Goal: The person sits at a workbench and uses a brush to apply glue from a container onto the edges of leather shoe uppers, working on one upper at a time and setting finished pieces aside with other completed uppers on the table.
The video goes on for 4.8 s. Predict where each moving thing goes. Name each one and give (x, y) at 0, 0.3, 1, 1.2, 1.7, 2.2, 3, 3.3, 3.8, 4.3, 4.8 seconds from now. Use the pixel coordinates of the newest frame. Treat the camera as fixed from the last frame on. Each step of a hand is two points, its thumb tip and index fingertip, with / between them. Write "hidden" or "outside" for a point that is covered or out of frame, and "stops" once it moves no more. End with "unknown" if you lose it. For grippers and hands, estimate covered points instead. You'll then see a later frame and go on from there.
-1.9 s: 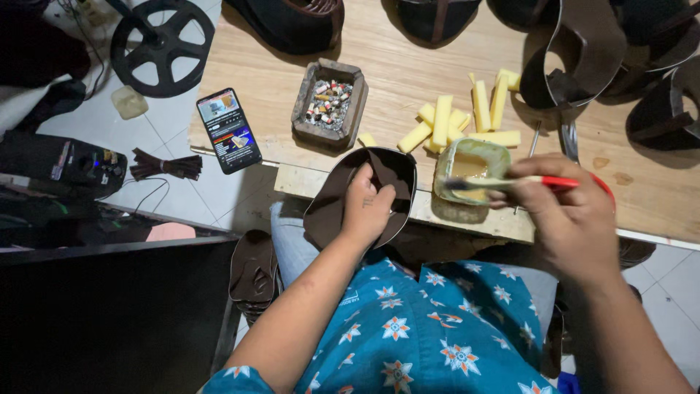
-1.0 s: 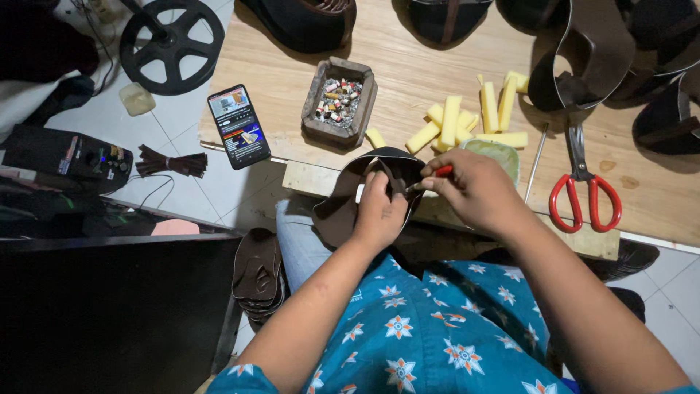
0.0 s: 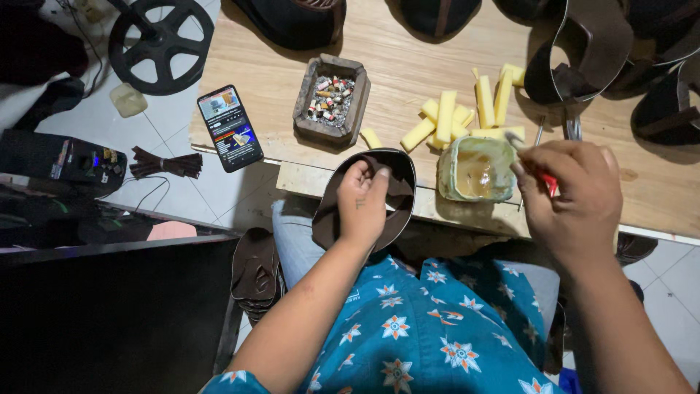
red-handled glue brush: (534, 166) (448, 185) (405, 171) (408, 176) (404, 168) (409, 192) (442, 179) (401, 193) (392, 187) (378, 258) (436, 235)
dark leather shoe upper: (365, 199) (364, 201) (366, 198) (360, 191) (360, 197) (361, 198) (360, 201) (365, 208) (363, 241) (357, 246) (359, 249)
left hand: (384, 173)/(385, 166) (381, 181)/(384, 166) (384, 188)/(384, 172) (386, 185)/(379, 169) (365, 171)/(364, 186) (358, 169)/(359, 180) (357, 191)/(357, 182) (361, 203)/(342, 188) (345, 228)/(348, 184) (318, 225)/(335, 208) (311, 228)/(323, 212)
right hand: (519, 173)/(527, 166) (456, 198)/(456, 182) (406, 183)/(404, 168) (412, 186)/(411, 174) (406, 180)/(407, 168) (407, 197)/(415, 185) (431, 191)/(436, 182) (398, 208)/(408, 199) (384, 202)/(382, 188) (389, 284)/(378, 270) (438, 258)/(443, 235)

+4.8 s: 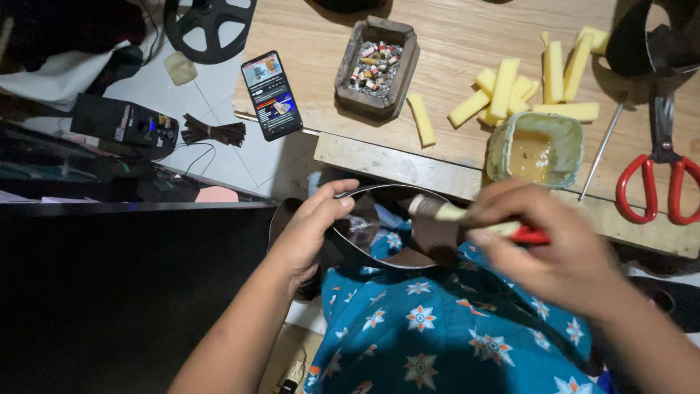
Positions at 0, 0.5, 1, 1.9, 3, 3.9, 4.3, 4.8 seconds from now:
red-handled glue brush: (479, 220) (575, 153) (447, 227) (472, 244) (463, 218) (462, 254) (450, 273) (504, 267)
dark leather shoe upper: (394, 228) (414, 217) (418, 224) (409, 229) (420, 229) (430, 218) stops
left hand: (345, 203)/(359, 187) (352, 194)/(373, 178) (384, 192)/(402, 184) (367, 197)/(385, 187) (392, 190)/(411, 190) (396, 247)/(416, 179) (405, 257)/(427, 181) (401, 254)/(421, 173)
right hand: (479, 244)/(487, 220) (555, 160)/(570, 149) (459, 254)/(457, 238) (468, 261)/(468, 243) (467, 267)/(457, 237) (469, 278)/(469, 265) (447, 288)/(442, 273) (498, 285)/(504, 265)

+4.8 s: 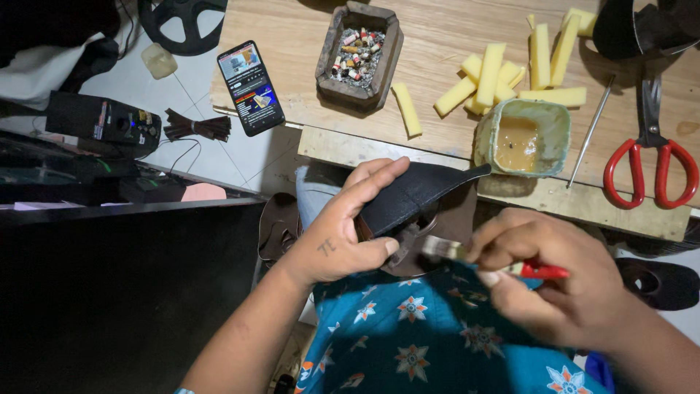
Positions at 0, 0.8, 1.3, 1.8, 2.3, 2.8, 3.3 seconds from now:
red-handled glue brush: (492, 260) (502, 249) (502, 230) (563, 137) (454, 211) (411, 235) (419, 234)
dark leather shoe upper: (421, 213) (420, 227) (417, 224) (421, 202) (418, 208) (405, 236) (397, 236)
left hand: (389, 250)/(407, 166) (377, 213)/(390, 173) (364, 206)/(379, 183) (340, 201)/(368, 169) (348, 207)/(378, 167) (324, 220)/(359, 165) (323, 207)/(355, 174)
right hand: (487, 279)/(492, 259) (483, 267)/(488, 240) (489, 245)/(489, 226) (555, 136)/(568, 132) (476, 215)/(461, 198) (416, 239)/(405, 232) (429, 236)/(421, 230)

